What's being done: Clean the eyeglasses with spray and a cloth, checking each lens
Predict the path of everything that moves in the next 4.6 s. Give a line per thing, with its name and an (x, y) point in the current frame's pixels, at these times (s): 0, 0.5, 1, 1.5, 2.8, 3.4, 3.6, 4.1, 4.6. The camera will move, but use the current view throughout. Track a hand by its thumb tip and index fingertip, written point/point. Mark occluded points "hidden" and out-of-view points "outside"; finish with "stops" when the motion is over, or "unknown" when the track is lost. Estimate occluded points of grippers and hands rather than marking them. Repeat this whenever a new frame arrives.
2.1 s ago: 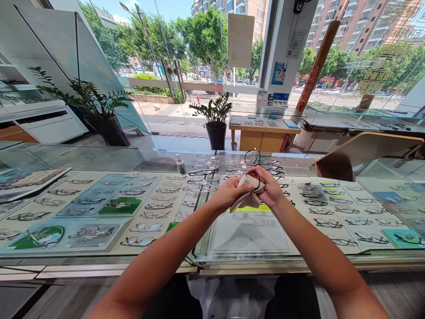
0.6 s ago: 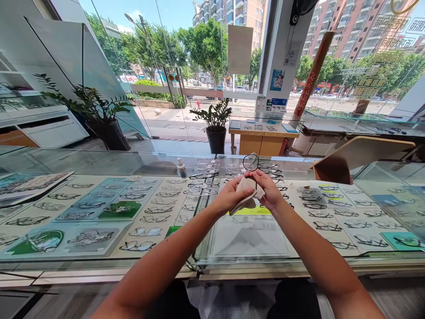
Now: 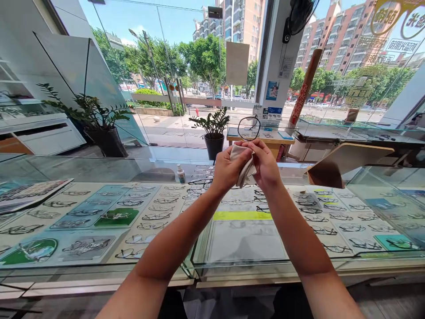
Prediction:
black round-framed eyeglasses: (248, 142) (249, 137) (243, 137) (244, 141) (231, 153) (234, 149) (234, 149) (232, 153) (235, 153)
beige cleaning cloth: (242, 164) (244, 160) (240, 161) (226, 155) (219, 151) (221, 148) stops
left hand: (252, 151)/(250, 151) (251, 149)/(251, 154) (240, 139)/(244, 151) (226, 131)/(225, 148) (213, 125)/(217, 143) (233, 141)/(229, 137) (235, 144)/(233, 141) (236, 142)/(230, 144) (232, 137)/(230, 142)
right hand: (250, 144)/(251, 149) (251, 136)/(250, 140) (244, 139)/(242, 141) (246, 139)/(246, 144) (231, 152)/(231, 156) (236, 146)/(236, 150) (236, 147)/(235, 148) (232, 152)/(230, 154) (235, 150)/(235, 154)

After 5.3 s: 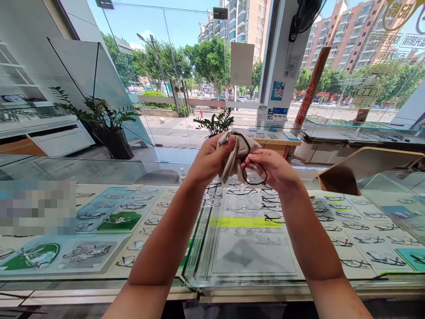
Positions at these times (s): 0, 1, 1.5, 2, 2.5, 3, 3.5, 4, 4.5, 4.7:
black round-framed eyeglasses: (247, 159) (250, 160) (244, 166) (250, 160) (241, 165) (249, 164) (246, 165) (247, 165) (247, 161) (255, 153)
left hand: (239, 137)/(238, 147) (249, 152)/(244, 143) (245, 138)/(237, 154) (250, 155)/(246, 148) (246, 141)/(235, 153) (245, 159)/(244, 152) (240, 137)/(237, 155) (252, 159)/(244, 152) (235, 132)/(236, 150) (220, 124)/(224, 144)
right hand: (246, 156)/(247, 161) (252, 156)/(251, 159) (245, 165)/(241, 169) (251, 157)/(249, 161) (242, 163)/(240, 167) (251, 162)/(249, 166) (248, 163)/(246, 168) (248, 162)/(245, 164) (248, 157)/(247, 164) (259, 147)/(256, 155)

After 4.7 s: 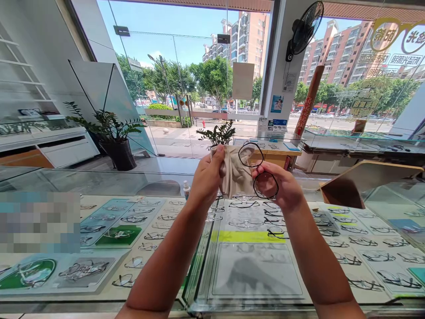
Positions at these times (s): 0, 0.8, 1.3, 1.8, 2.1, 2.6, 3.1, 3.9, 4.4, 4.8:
black round-framed eyeglasses: (258, 170) (248, 170) (266, 159) (268, 169) (267, 182) (256, 158) (246, 146) stops
beige cleaning cloth: (235, 172) (240, 175) (246, 175) (225, 164) (230, 171) (213, 164) (204, 161) (212, 160) (209, 157) (212, 160)
left hand: (226, 144)/(229, 161) (232, 148)/(242, 159) (243, 154)/(252, 162) (249, 164)/(242, 156) (257, 188)/(252, 152) (247, 169)/(230, 140) (237, 160)/(213, 134) (237, 157)/(217, 137) (234, 154)/(216, 139) (238, 156)/(215, 139)
right hand: (262, 165)/(260, 172) (243, 175)/(244, 178) (266, 157)/(265, 164) (269, 164)/(268, 172) (267, 175)/(268, 184) (285, 161)/(283, 153) (265, 167)/(279, 146) (266, 162)/(277, 142) (266, 164)/(272, 140) (260, 165)/(273, 141)

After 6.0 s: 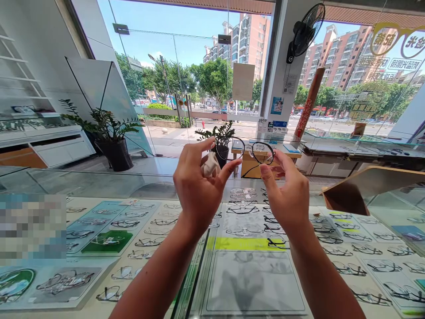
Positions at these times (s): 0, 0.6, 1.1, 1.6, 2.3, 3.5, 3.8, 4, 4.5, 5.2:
left hand: (241, 161)/(217, 142) (242, 161)/(221, 146) (243, 161)/(222, 145) (240, 159)/(219, 143) (243, 162)/(221, 142) (243, 164)/(217, 144) (241, 161)/(217, 140) (241, 160)/(223, 138) (240, 159)/(210, 134) (243, 160)/(216, 137)
right hand: (262, 166)/(271, 151) (267, 166)/(282, 146) (268, 166)/(283, 145) (268, 164)/(278, 148) (264, 164)/(273, 148) (267, 166)/(276, 147) (268, 167)/(281, 146) (265, 171)/(285, 147) (273, 164)/(281, 144) (293, 158)/(290, 148)

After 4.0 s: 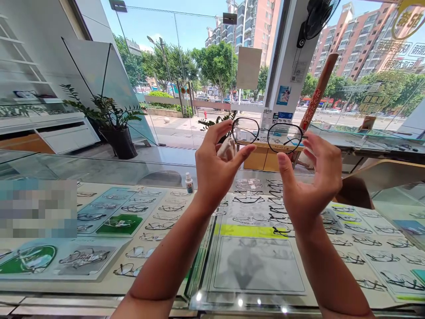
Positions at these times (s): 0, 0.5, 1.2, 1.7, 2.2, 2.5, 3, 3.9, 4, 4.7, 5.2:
black round-framed eyeglasses: (264, 134) (261, 132) (268, 138) (270, 142) (271, 142) (270, 140) (266, 140) (277, 153) (277, 149) (256, 189) (251, 194)
beige cleaning cloth: (226, 149) (223, 150) (230, 154) (232, 156) (234, 155) (235, 155) (231, 156) (242, 186) (243, 188) (219, 184) (232, 208)
left hand: (255, 148)/(236, 124) (253, 146)/(224, 119) (256, 148)/(230, 123) (260, 151)/(233, 128) (263, 154)/(235, 126) (265, 155)/(235, 123) (261, 149)/(231, 132) (264, 147)/(260, 165) (267, 149)/(261, 166) (233, 177)/(225, 183) (251, 200)/(247, 203)
right hand: (280, 160)/(304, 134) (289, 153)/(298, 132) (311, 146)/(306, 137) (314, 145)/(306, 141) (317, 144)/(310, 143) (315, 144)/(309, 143) (305, 143)/(297, 148) (271, 168)/(271, 165) (271, 168)/(272, 166) (258, 196)/(258, 197) (253, 202)/(254, 202)

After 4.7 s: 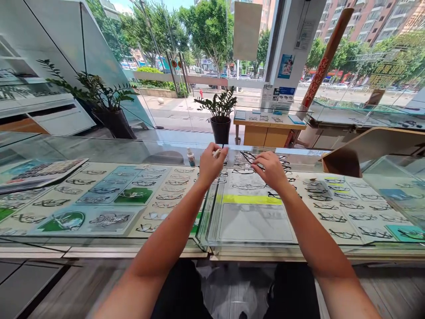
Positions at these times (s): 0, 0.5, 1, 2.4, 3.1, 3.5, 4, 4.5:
beige cleaning cloth: (216, 153) (229, 175) (232, 167) (225, 161) (229, 164) (222, 161) (226, 188) (228, 171)
thin dark-framed eyeglasses: hidden hidden hidden hidden (254, 168) (251, 159) (234, 163) (244, 164)
left hand: (229, 147)/(222, 154) (246, 168)/(243, 172) (245, 165)/(242, 170) (232, 162)/(227, 167) (236, 161)/(231, 168) (231, 158)/(228, 166) (242, 165)/(242, 169) (244, 164)/(239, 168)
right hand: (252, 164)/(252, 166) (249, 171)/(249, 171) (250, 166)/(249, 167) (251, 173)/(250, 176) (244, 172)/(246, 172) (255, 162)/(253, 160) (245, 176)/(240, 159) (250, 166)/(245, 167)

